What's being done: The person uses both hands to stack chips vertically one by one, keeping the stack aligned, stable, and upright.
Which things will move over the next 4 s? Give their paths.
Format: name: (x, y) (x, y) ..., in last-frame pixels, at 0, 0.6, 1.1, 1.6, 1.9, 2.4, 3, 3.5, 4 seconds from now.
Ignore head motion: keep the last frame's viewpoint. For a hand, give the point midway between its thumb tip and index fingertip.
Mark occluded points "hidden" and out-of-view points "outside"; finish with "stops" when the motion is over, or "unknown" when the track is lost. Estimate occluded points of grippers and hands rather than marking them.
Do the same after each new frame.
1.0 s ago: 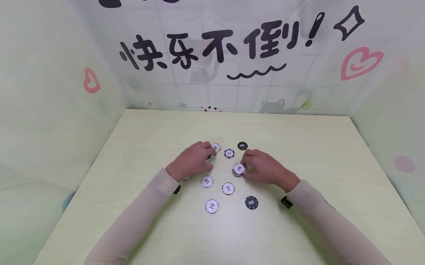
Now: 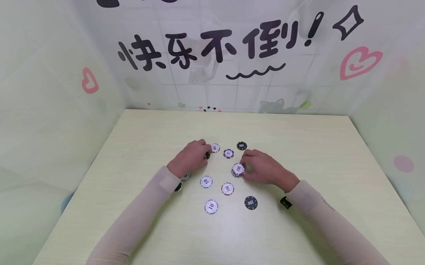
black 100 poker chip: (207, 155) (206, 155) (209, 156) (214, 158) (220, 160) (228, 163) (235, 165) (239, 168) (239, 168)
left hand: (202, 156) (201, 158) (203, 158) (209, 160) (216, 162) (223, 164) (233, 167) (236, 168) (237, 169)

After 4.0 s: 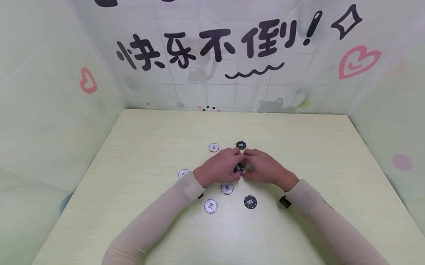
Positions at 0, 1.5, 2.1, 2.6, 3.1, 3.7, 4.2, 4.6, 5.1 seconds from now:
white 10 chip with blue edge marks: (183, 173) (183, 173) (183, 173) (183, 173) (186, 175) (193, 174) (198, 170) (206, 167) (216, 164)
left hand: (236, 169) (221, 167) (195, 170) (186, 172) (182, 174) (187, 175) (194, 172) (201, 168) (212, 166)

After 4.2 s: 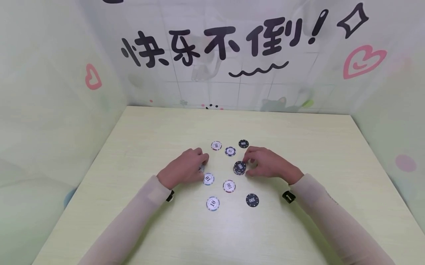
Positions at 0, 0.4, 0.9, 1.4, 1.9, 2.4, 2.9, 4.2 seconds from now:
white 10 chip with blue edge marks: (202, 168) (209, 165) (220, 162) (234, 164) (243, 168) (243, 167) stops
left hand: (197, 169) (204, 166) (215, 164) (230, 165) (240, 166) (240, 166) (238, 166) (206, 179)

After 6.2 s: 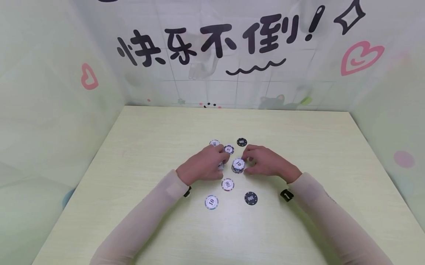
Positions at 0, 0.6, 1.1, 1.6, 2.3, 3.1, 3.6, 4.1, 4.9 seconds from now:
white 10 chip with blue edge marks: (220, 166) (229, 163) (237, 162) stops
left hand: (215, 168) (224, 165) (236, 163) (238, 165) (238, 165) (235, 168) (228, 183) (225, 187) (225, 186)

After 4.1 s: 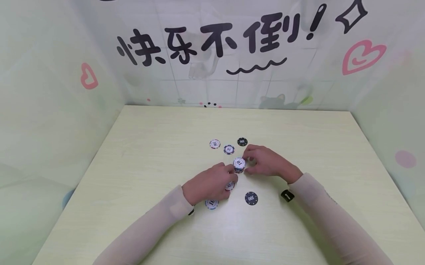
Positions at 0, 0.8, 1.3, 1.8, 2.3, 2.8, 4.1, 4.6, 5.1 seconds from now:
white 50 chip with red edge marks: (230, 185) (230, 188) (230, 188) (231, 186) (233, 180) (237, 171) (241, 163) stops
left hand: (226, 187) (225, 187) (225, 186) (226, 185) (229, 181) (232, 172) (239, 163) stops

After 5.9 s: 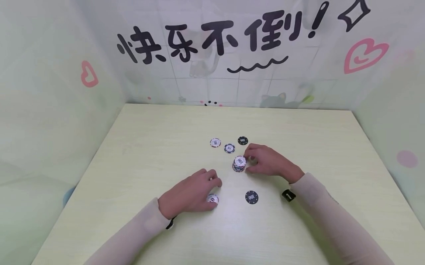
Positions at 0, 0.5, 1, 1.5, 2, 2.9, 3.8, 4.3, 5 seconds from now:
white 10 chip with blue edge marks: (212, 199) (213, 201) (214, 201) (188, 229) (188, 229) (192, 231) (199, 221) (204, 212) (215, 194)
left hand: (212, 194) (208, 201) (207, 200) (207, 196) (194, 221) (185, 225) (192, 216) (195, 207) (208, 192)

